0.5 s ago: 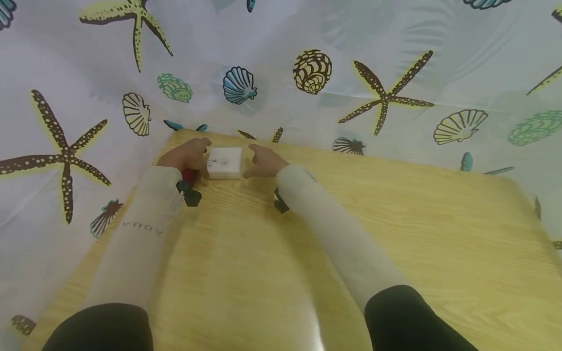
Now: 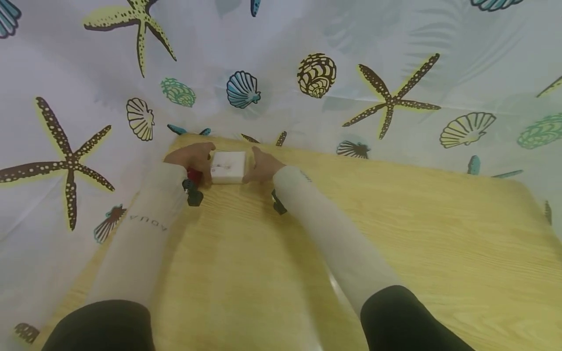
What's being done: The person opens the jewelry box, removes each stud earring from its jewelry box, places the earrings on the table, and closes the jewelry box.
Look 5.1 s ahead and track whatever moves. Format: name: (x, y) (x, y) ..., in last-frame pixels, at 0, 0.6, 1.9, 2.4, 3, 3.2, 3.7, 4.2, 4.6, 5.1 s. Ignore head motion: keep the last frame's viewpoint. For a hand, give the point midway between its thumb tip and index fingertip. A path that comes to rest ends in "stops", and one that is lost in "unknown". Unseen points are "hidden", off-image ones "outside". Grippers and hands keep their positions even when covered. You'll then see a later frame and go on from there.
white jewelry box lid: (228, 165) (230, 166) (251, 183) (260, 197) (274, 212) (280, 217) (287, 222) stops
white jewelry box base with black insert: (227, 180) (230, 181) (251, 199) (260, 215) (274, 231) (280, 236) (286, 242) stops
left hand: (219, 165) (221, 168) (244, 184) (252, 198) (264, 211) (269, 216) (272, 220) stops
right hand: (251, 163) (248, 163) (269, 183) (278, 196) (290, 211) (298, 216) (304, 219) (291, 220) stops

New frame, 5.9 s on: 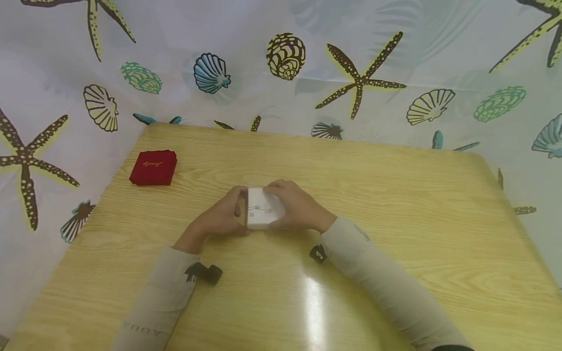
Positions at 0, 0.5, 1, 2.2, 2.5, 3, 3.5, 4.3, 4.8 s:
white jewelry box lid: (265, 206) (270, 201) (298, 190) (348, 187) (349, 184) stops
white jewelry box base with black insert: (263, 226) (265, 224) (268, 211) stops
right hand: (268, 207) (273, 201) (296, 192) (343, 184) (343, 183) (340, 175) (307, 184) (269, 216) (267, 218)

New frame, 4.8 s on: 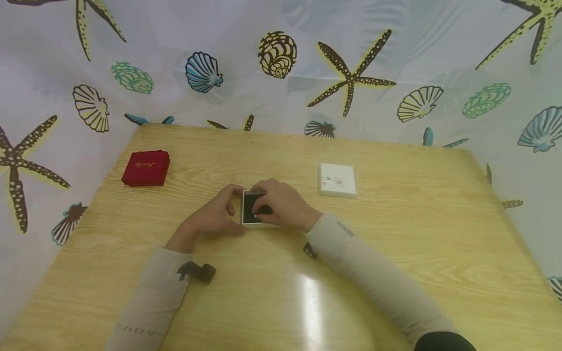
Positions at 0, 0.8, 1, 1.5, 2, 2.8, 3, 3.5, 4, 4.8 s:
small stud earring: (256, 215) (255, 216) (255, 215) (256, 214) (276, 201) (319, 197) (324, 198) (327, 199) stops
right hand: (259, 214) (259, 214) (259, 214) (260, 211) (280, 202) (322, 197) (325, 198) (328, 199) (329, 199) (326, 192)

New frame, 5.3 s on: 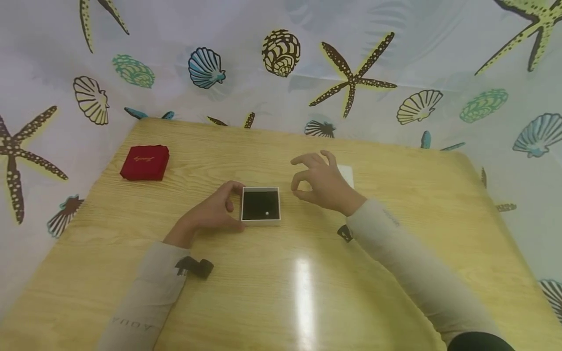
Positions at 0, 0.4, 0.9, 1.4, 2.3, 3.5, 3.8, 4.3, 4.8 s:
small stud earring: (267, 213) (267, 213) (267, 213) (267, 213) (268, 214) (307, 197) (313, 197) (323, 197) (332, 198)
right hand: (295, 191) (276, 201) (270, 209) (270, 211) (271, 213) (310, 197) (315, 197) (325, 197) (333, 199)

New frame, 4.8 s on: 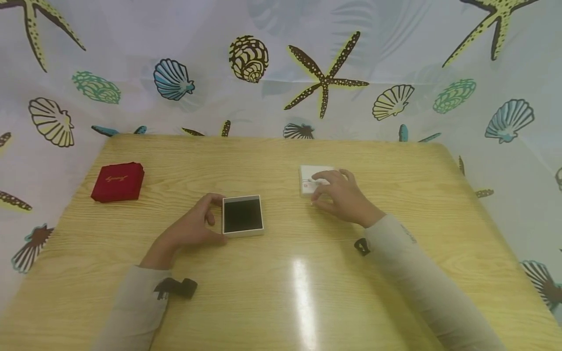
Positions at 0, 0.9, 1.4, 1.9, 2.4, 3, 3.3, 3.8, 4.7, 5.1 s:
right hand: (315, 202) (316, 204) (314, 204) (316, 203) (316, 204) (318, 199) (315, 183) (309, 181) stops

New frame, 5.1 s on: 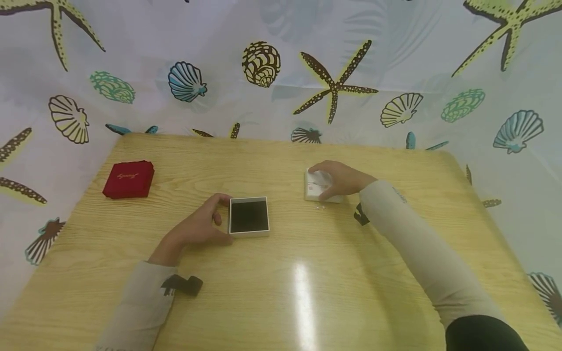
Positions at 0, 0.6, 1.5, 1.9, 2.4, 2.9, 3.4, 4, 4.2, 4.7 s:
white jewelry box lid: (322, 184) (311, 188) (284, 196) (272, 203) (257, 209) (250, 213) stops
right hand: (314, 185) (303, 188) (278, 198) (265, 206) (252, 211) (246, 214) (241, 215) stops

